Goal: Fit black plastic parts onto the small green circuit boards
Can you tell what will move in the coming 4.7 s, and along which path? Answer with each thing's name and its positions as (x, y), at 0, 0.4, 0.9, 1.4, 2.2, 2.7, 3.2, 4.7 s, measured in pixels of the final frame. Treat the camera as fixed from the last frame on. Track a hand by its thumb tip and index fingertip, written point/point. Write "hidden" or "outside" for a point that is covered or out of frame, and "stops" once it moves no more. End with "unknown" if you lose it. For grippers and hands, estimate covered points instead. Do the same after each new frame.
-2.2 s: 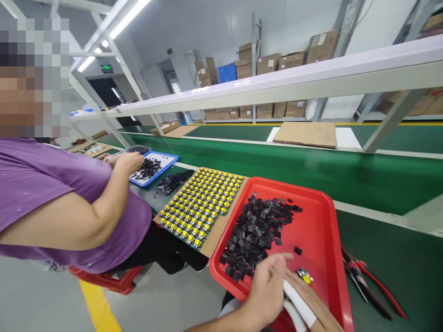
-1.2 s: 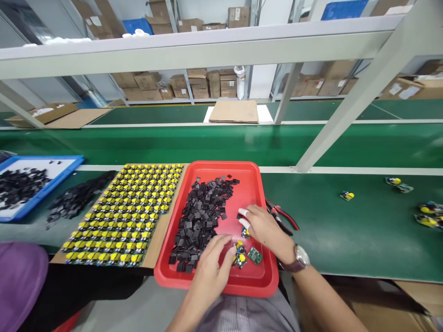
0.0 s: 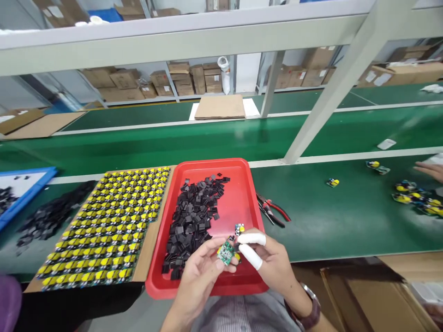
small green circuit board with yellow button: (226, 252) (232, 250) (227, 244) (230, 243) (235, 251) (236, 255) (234, 257) (237, 253)
right hand: (245, 248)/(239, 244) (246, 244)/(242, 237) (235, 249)/(233, 245) (241, 251)/(239, 245) (246, 252)/(244, 252) (243, 256)/(244, 257) (239, 256)/(243, 257) (243, 253)/(243, 254)

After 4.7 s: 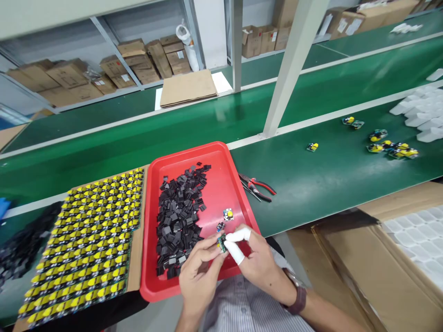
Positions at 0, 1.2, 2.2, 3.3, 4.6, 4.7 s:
small green circuit board with yellow button: (222, 243) (217, 246) (225, 242) (216, 266) hidden hidden
cardboard sheet of yellow-button circuit boards: (87, 242) (87, 242) (87, 242) (87, 242) (111, 253) (110, 252)
left hand: (223, 255)/(223, 255) (217, 257)/(211, 244) (227, 251)/(223, 235) (210, 270)/(216, 259) (30, 292)/(22, 295) (33, 290)/(26, 293)
right hand: (229, 242)/(228, 242) (221, 261)/(213, 244) (230, 239)/(229, 229) (275, 151)/(269, 144) (139, 244)/(145, 243) (128, 240)/(134, 244)

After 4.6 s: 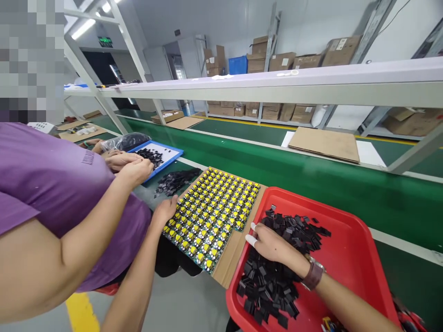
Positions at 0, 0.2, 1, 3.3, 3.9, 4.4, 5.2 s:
cardboard sheet of yellow-button circuit boards: (213, 217) (212, 216) (207, 218) outside outside outside outside
red-handled pliers: (410, 318) (410, 318) (410, 318) (410, 318) (410, 318) (430, 312) (412, 325)
left hand: (179, 201)/(174, 199) (179, 201)/(175, 199) (179, 194)/(177, 194) (402, 242)/(383, 245) outside outside (415, 319)/outside
right hand: (248, 236)/(254, 241) (248, 226)/(248, 233) (239, 222)/(240, 214) unknown

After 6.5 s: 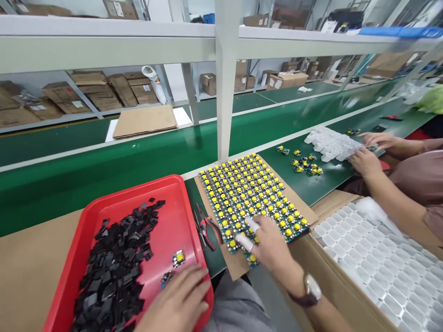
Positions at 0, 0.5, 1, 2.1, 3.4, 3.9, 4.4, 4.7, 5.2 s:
cardboard sheet of yellow-button circuit boards: (251, 203) (251, 207) (244, 210) (243, 212) stops
left hand: (201, 303)/(213, 283) (237, 280)/(239, 276) (228, 274)/(236, 268) (223, 277)/(231, 278) unknown
right hand: (242, 232)/(245, 221) (278, 183)/(281, 180) (274, 180)/(275, 181) (270, 179)/(272, 178) (229, 165)/(228, 160) (239, 175)/(236, 164) (231, 268)/(222, 262) (227, 263)/(215, 258) (193, 264)/(183, 252)

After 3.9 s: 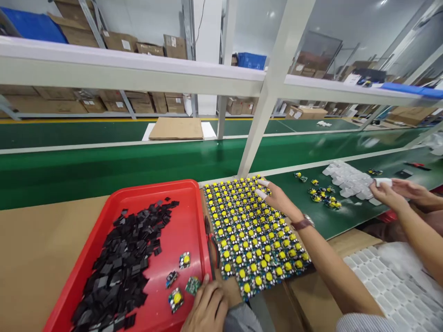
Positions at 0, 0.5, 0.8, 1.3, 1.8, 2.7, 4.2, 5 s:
small green circuit board with yellow button: (176, 299) (176, 299) (176, 299) (177, 306) (171, 324) (155, 306) (176, 301) (177, 308)
small black plastic part: hidden hidden hidden hidden hidden (163, 288) (182, 293) hidden
right hand: (256, 191)/(254, 181) (237, 286)/(229, 278) (234, 280)/(224, 271) (205, 269)/(197, 254) (164, 256)/(159, 262) (173, 296)/(161, 294) (189, 297)/(181, 294) (187, 310)/(177, 314)

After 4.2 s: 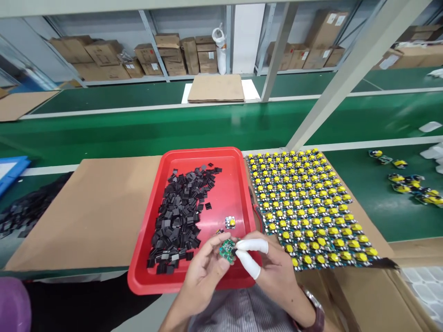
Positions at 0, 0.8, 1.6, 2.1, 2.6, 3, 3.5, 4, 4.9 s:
small green circuit board with yellow button: (228, 250) (229, 256) (233, 260) (233, 258) (232, 258) (224, 250) (227, 256) (227, 260) (217, 262)
small black plastic part: (236, 247) hidden hidden hidden (235, 258) (229, 246) (231, 251) (229, 256) hidden
left hand: (227, 259)/(229, 237) (233, 270)/(231, 249) (236, 271)/(237, 249) (235, 271)/(235, 253) (236, 268)/(236, 249) (228, 257)/(226, 238) (226, 264)/(226, 248) (227, 270)/(228, 252) (224, 226)/(231, 210)
right hand: (242, 252)/(237, 249) (240, 261)/(234, 263) (243, 261)/(235, 262) (242, 262)/(236, 265) (240, 258)/(235, 258) (233, 254)/(231, 237) (237, 267)/(230, 251) (237, 273)/(224, 259) (234, 250)/(231, 248)

